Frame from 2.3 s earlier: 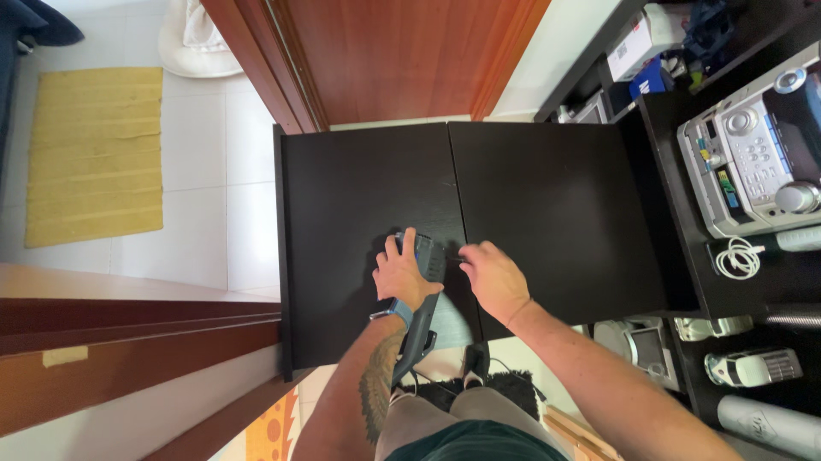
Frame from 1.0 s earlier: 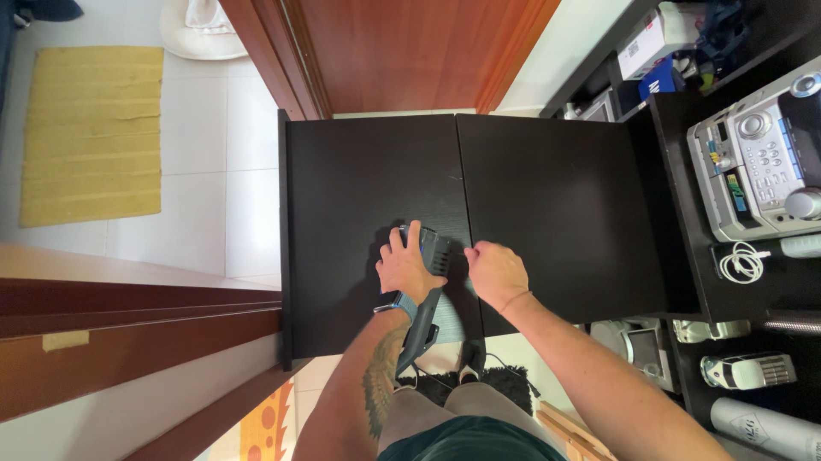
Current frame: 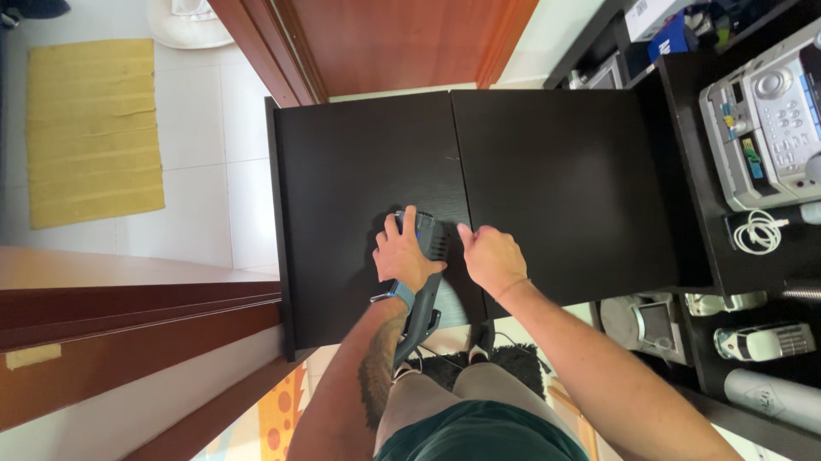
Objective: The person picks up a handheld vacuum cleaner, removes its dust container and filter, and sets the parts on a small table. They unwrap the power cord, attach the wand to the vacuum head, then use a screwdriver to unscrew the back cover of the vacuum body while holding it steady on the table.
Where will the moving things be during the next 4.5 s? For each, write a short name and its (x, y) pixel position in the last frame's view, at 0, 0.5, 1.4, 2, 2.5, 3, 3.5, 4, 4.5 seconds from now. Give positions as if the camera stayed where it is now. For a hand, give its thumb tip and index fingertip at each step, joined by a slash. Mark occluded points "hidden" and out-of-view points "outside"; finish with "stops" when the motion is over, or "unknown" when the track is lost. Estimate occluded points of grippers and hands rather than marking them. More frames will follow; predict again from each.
red-handled screwdriver: (464, 238) (466, 239) (470, 239) (471, 243) (478, 242) (492, 248) (477, 245) (472, 238) (469, 246)
right hand: (459, 232)/(472, 239) (464, 234)/(474, 238) (468, 236)/(478, 241) (464, 246)/(471, 234) (471, 246)/(477, 240) (484, 247)/(490, 244) (470, 246)/(477, 243) (466, 239)/(472, 234) (466, 246)/(467, 240)

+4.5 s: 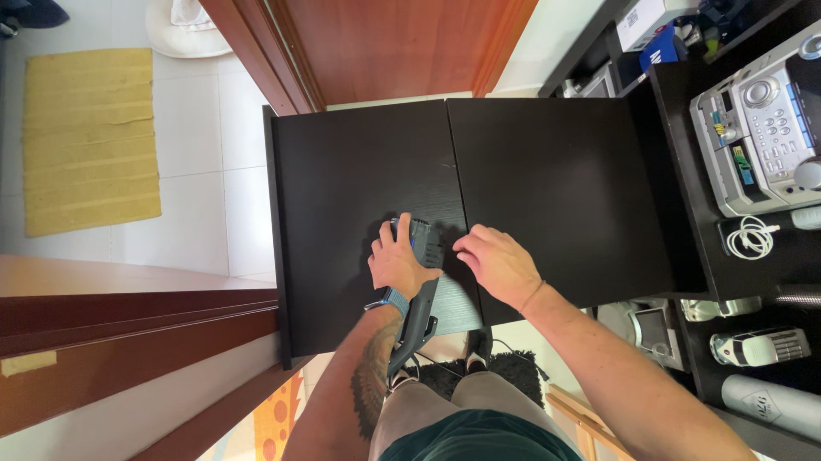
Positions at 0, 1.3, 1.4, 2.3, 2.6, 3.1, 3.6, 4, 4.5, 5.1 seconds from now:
blue and gray handheld vacuum body: (421, 283) (417, 287) (414, 286) (400, 287) (402, 286) (401, 285) (401, 278) (403, 274) stops
red-handled screwdriver: (463, 252) (478, 245) (494, 254) (459, 303) (451, 301) (447, 296) (438, 287) (437, 282) stops
left hand: (437, 279)/(405, 212) (435, 281)/(395, 214) (433, 279)/(383, 216) (396, 289)/(368, 284) (395, 290)/(369, 285) (395, 291)/(367, 285) (392, 287)/(371, 281) (387, 289)/(375, 280) (388, 286)/(376, 279) (387, 283)/(373, 272)
right hand: (460, 253)/(460, 246) (482, 252)/(483, 245) (500, 254)/(496, 252) (457, 302)/(459, 298) (445, 304)/(453, 297) (440, 299)/(447, 294) (429, 278)/(437, 287) (427, 279)/(444, 286) (431, 288)/(438, 273) (433, 284)/(439, 280)

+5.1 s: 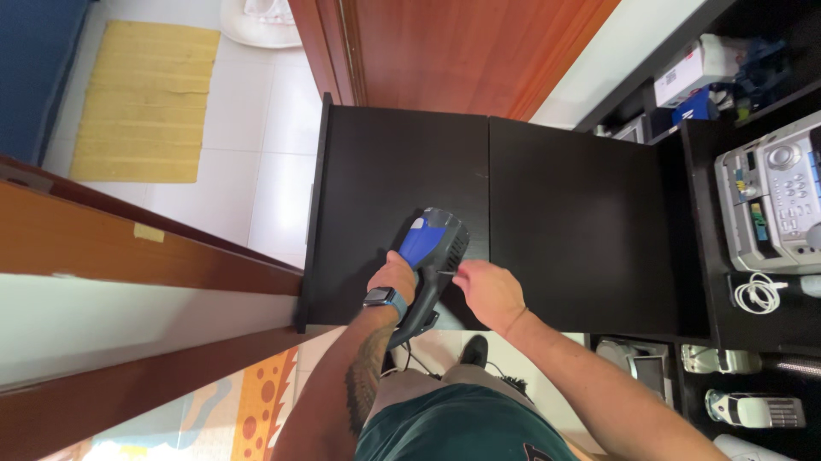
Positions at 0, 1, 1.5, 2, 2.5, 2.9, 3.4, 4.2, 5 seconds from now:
red-handled screwdriver: (459, 274) (466, 272) (471, 263) (483, 256) (475, 274) (467, 276) (460, 278) hidden hidden
left hand: (407, 272)/(396, 260) (412, 263)/(403, 255) (419, 252)/(412, 250) (421, 260)/(411, 251) (450, 287)/(431, 270) (460, 298)/(441, 283) stops
right hand: (452, 276)/(458, 275) (460, 264)/(470, 279) (468, 256)/(479, 251) (475, 258)/(476, 246) (463, 272)/(468, 267) (465, 283)/(466, 273) (457, 281)/(464, 279) (456, 284)/(459, 278) (455, 266)/(466, 272)

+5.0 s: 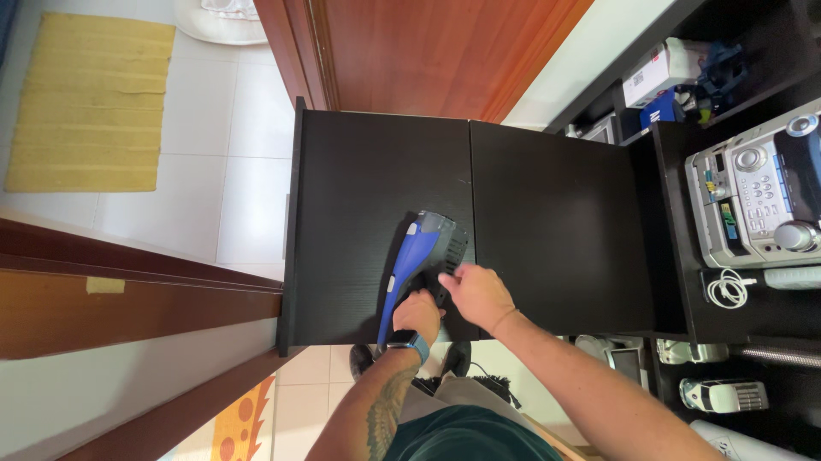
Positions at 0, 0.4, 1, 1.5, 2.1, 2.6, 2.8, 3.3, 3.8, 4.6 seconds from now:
left hand: (451, 306)/(429, 293) (452, 306)/(430, 291) (451, 305)/(431, 292) (448, 309)/(422, 264) (445, 307)/(423, 265) (444, 307)/(425, 269) (444, 306)/(425, 268) (444, 306)/(425, 269) stops
right hand: (440, 277)/(451, 282) (449, 289)/(456, 287) (447, 284)/(451, 280) (440, 276)/(452, 279) (438, 285)/(449, 265) (438, 277)/(450, 276) (441, 285)/(445, 279) stops

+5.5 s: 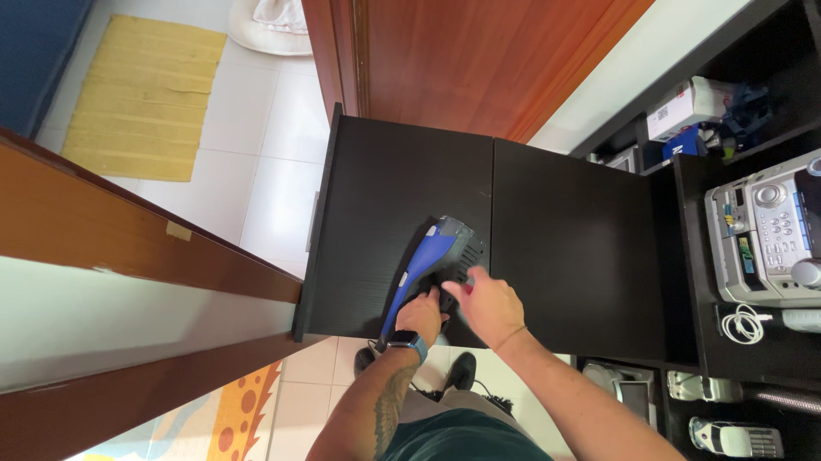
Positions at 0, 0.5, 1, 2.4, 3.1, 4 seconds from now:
blue and gray handheld vacuum body: (430, 271) (429, 271) (430, 271) (434, 275) (433, 295) (433, 298)
left hand: (454, 313)/(440, 281) (454, 314)/(440, 286) (454, 314)/(440, 283) (446, 301)/(426, 259) (439, 286)/(436, 224) (434, 295)/(419, 228)

